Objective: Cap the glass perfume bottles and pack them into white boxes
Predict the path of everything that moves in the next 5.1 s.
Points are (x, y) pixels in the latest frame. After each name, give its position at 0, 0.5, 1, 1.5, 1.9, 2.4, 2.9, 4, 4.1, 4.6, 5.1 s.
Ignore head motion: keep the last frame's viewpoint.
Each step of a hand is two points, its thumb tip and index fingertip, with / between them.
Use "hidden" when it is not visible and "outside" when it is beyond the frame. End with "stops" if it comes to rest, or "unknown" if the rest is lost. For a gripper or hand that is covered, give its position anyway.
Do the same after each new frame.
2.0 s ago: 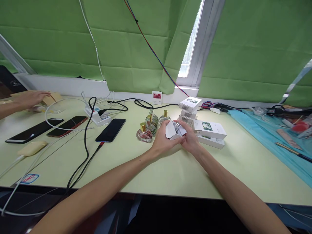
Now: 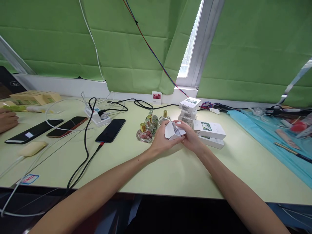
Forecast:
white cardboard inner insert: (177, 129) (176, 130) (177, 131) (176, 131) (176, 130) (177, 130) (177, 130) hidden hidden (182, 129) (184, 129)
left hand: (183, 138)/(174, 124) (183, 138)/(173, 124) (183, 138)/(173, 124) (183, 138)/(173, 124) (182, 138)/(173, 124) (183, 137)/(172, 124) (184, 137)/(171, 122) (181, 148)/(170, 116) (181, 147)/(168, 115) (183, 150)/(173, 119) (183, 149)/(174, 120)
right hand: (174, 124)/(174, 123) (173, 126)/(174, 123) (173, 127)/(174, 123) (173, 128)/(174, 123) (172, 127)/(174, 122) (174, 125)/(176, 120) (176, 124)/(177, 118) (179, 126)/(176, 125) (178, 129)/(175, 127) (183, 137)/(176, 136) (183, 137)/(178, 134)

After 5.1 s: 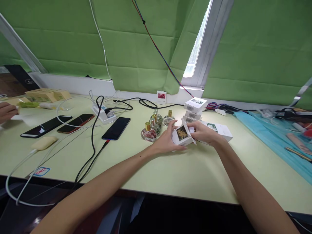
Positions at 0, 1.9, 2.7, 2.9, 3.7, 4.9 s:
white cardboard inner insert: (190, 129) (193, 129) (199, 129) (201, 128) (195, 130) (194, 131)
left hand: (188, 149)/(179, 120) (187, 150)/(180, 124) (183, 150)/(180, 127) (182, 150)/(179, 128) (184, 150)/(180, 129) (189, 152)/(182, 130)
right hand: (188, 137)/(183, 134) (197, 136)/(190, 133) (205, 130)/(201, 125) (207, 128)/(204, 124) (198, 132)/(192, 129) (195, 136)/(190, 135)

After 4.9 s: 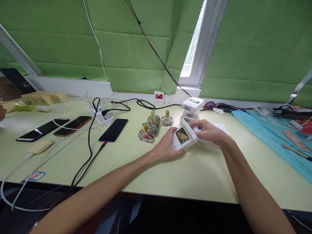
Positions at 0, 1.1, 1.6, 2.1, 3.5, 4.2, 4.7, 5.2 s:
white perfume box with yellow flower picture: (183, 137) (178, 137) (175, 133) (171, 131) (171, 135) (171, 135) (170, 127) (166, 126)
white cardboard inner insert: (191, 131) (197, 129) (198, 124) (198, 124) (200, 135) (199, 132) (190, 130) (185, 134)
round glass perfume bottle with green flowers: hidden hidden hidden hidden (191, 124) (189, 124) (186, 127) (183, 129)
left hand: (186, 152)/(180, 131) (180, 152)/(176, 132) (179, 148)/(173, 128) (178, 133)/(170, 121) (176, 142)/(183, 139) (178, 141)/(181, 131) (176, 128)/(172, 122) (173, 126)/(172, 126)
right hand: (193, 137)/(188, 135) (202, 129)/(199, 123) (204, 125)/(202, 118) (204, 125)/(200, 119) (196, 122)/(198, 121) (195, 124)/(197, 122) (190, 131)/(189, 124) (187, 136)/(184, 128)

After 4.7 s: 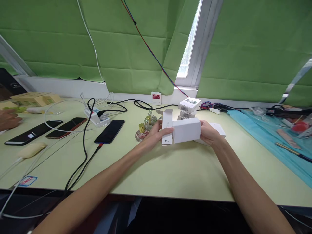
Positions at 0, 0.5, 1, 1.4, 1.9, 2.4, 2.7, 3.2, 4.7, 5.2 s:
white perfume box with yellow flower picture: (167, 127) (163, 127) (163, 136) (162, 152) (170, 154) (166, 143) (165, 142) (157, 134) (165, 126) (169, 132)
white cardboard inner insert: (186, 130) (182, 134) (180, 141) (182, 148) (186, 142) (179, 143) (179, 141) (192, 124) (197, 110) (196, 120)
round glass perfume bottle with green flowers: (182, 127) (179, 130) (176, 132) (173, 133) (170, 131) (169, 131) (168, 131) (167, 132) hidden hidden
left hand: (172, 128)/(169, 123) (170, 126)/(169, 127) (168, 141)/(166, 127) (165, 165)/(170, 139) (172, 169)/(175, 145) (172, 154)/(169, 131) (171, 151)/(167, 130) (166, 139)/(161, 127) (173, 137)/(161, 119) (171, 143)/(168, 120)
right hand: (186, 131)/(186, 124) (184, 136)/(181, 128) (180, 133)/(181, 130) (176, 131)/(178, 131) (176, 126)/(177, 127) (172, 125)/(172, 126) (172, 128)/(172, 124) (198, 116)/(196, 114) (203, 105)/(203, 96) (198, 116)/(199, 105)

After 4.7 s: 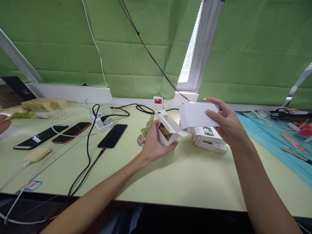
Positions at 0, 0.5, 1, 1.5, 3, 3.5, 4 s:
white perfume box with yellow flower picture: (167, 131) (172, 137) (173, 140) (176, 142) (177, 143) (177, 144) (177, 141)
white cardboard inner insert: (199, 115) (198, 125) (197, 130) (191, 133) (183, 136) (179, 138) (179, 134)
left hand: (176, 142)/(164, 123) (173, 147)/(170, 125) (174, 149)/(173, 128) (175, 150)/(175, 129) (185, 161)/(175, 133) (185, 161)/(179, 138) (182, 155)/(178, 135)
right hand: (205, 110)/(205, 100) (201, 122)/(201, 110) (199, 126)/(200, 115) (189, 131)/(189, 122) (178, 132)/(177, 128) (179, 133)/(177, 130) (179, 128)/(178, 128)

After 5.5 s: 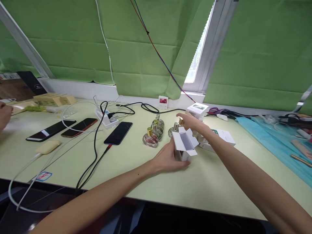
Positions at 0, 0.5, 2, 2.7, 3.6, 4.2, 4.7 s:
white perfume box with yellow flower picture: (184, 146) (180, 143) (179, 138) stops
white cardboard inner insert: (186, 140) (181, 136) (184, 131) (184, 130) hidden hidden hidden
round glass perfume bottle with gold cap: (180, 125) (184, 127) hidden (190, 127) (196, 123) (192, 126) (193, 125)
left hand: (190, 163)/(185, 146) (188, 158)/(179, 140) (184, 150)/(174, 131) (181, 149)/(174, 131) stops
right hand: (181, 128)/(176, 117) (186, 132)/(181, 127) (191, 135)/(184, 128) (191, 136)/(187, 124) (201, 116)/(206, 112) (194, 120)/(198, 115) (196, 120)/(201, 113)

